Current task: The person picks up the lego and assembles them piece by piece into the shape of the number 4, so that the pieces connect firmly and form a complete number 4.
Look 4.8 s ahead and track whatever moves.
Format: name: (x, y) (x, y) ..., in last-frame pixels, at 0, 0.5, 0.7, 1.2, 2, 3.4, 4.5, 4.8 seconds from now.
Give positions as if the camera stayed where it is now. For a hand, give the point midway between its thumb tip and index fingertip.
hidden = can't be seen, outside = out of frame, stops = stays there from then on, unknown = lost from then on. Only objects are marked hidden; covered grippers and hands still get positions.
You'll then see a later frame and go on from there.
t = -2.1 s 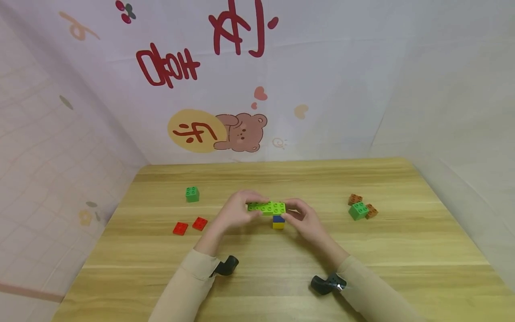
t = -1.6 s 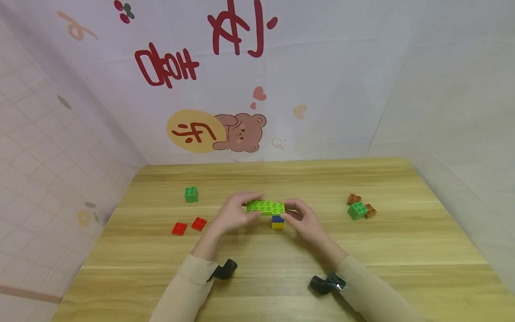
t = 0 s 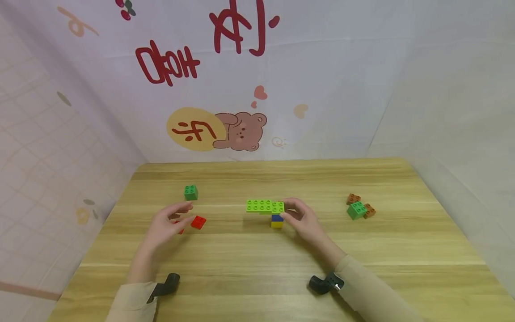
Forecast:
flat red square lego piece: (180, 229) (180, 229) (180, 229) (180, 229) (180, 228) (224, 220) (252, 215) (255, 214)
left hand: (192, 212) (181, 221) (179, 225) (178, 229) (179, 231) (225, 223) (252, 214) (254, 210)

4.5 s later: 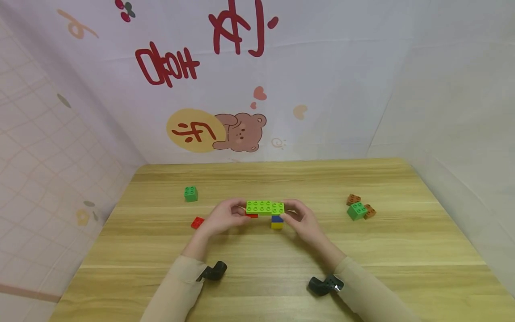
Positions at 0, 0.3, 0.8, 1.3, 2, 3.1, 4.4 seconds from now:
left hand: (251, 214) (254, 211) (257, 208) (257, 208) (257, 207) (215, 206) (200, 220)

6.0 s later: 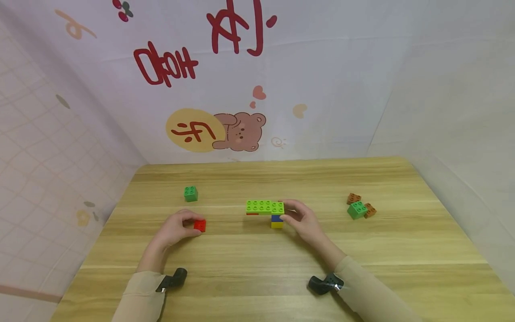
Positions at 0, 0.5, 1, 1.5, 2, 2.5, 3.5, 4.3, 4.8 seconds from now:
flat red square lego piece: (200, 225) (206, 223) (218, 209) (233, 201) (254, 199) (273, 201) (277, 205) stops
left hand: (202, 227) (208, 226) (220, 212) (235, 204) (257, 202) (277, 203) (281, 208) stops

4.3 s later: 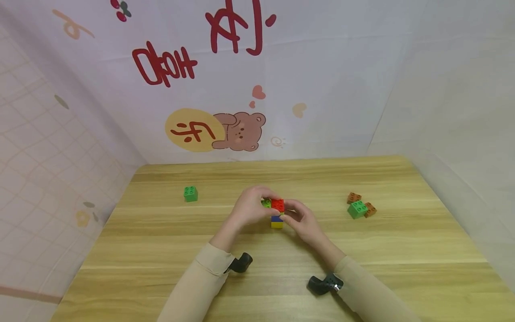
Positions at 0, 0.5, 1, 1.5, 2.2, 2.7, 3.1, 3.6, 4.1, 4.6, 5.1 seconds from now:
left hand: (281, 207) (281, 208) (281, 209) (281, 209) (281, 209) (274, 205) (257, 201) (237, 198) (210, 193) (193, 190) (189, 192)

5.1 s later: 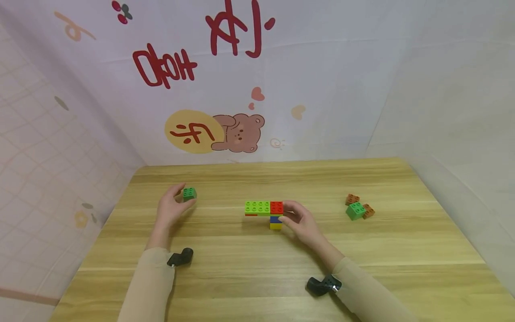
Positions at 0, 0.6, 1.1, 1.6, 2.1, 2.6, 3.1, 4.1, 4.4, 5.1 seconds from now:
green square lego brick: (189, 194) (194, 198) (203, 202) (223, 194) (247, 194) (269, 196) (276, 200) stops
left hand: (188, 193) (193, 198) (202, 201) (223, 194) (249, 194) (272, 199) (279, 201) stops

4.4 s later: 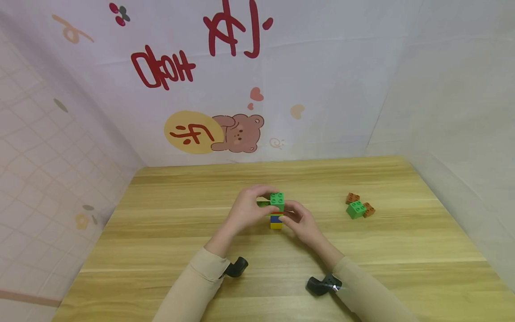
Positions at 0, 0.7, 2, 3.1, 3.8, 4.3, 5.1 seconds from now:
green square lego brick: (356, 210) (356, 210) (356, 210) (356, 210) (356, 210) (355, 209) (328, 201)
left hand: (280, 202) (281, 202) (271, 199) (237, 209) (243, 210) (248, 209) (251, 210)
right hand: (281, 212) (281, 212) (286, 211) (349, 210) (355, 208) (357, 209) (331, 201)

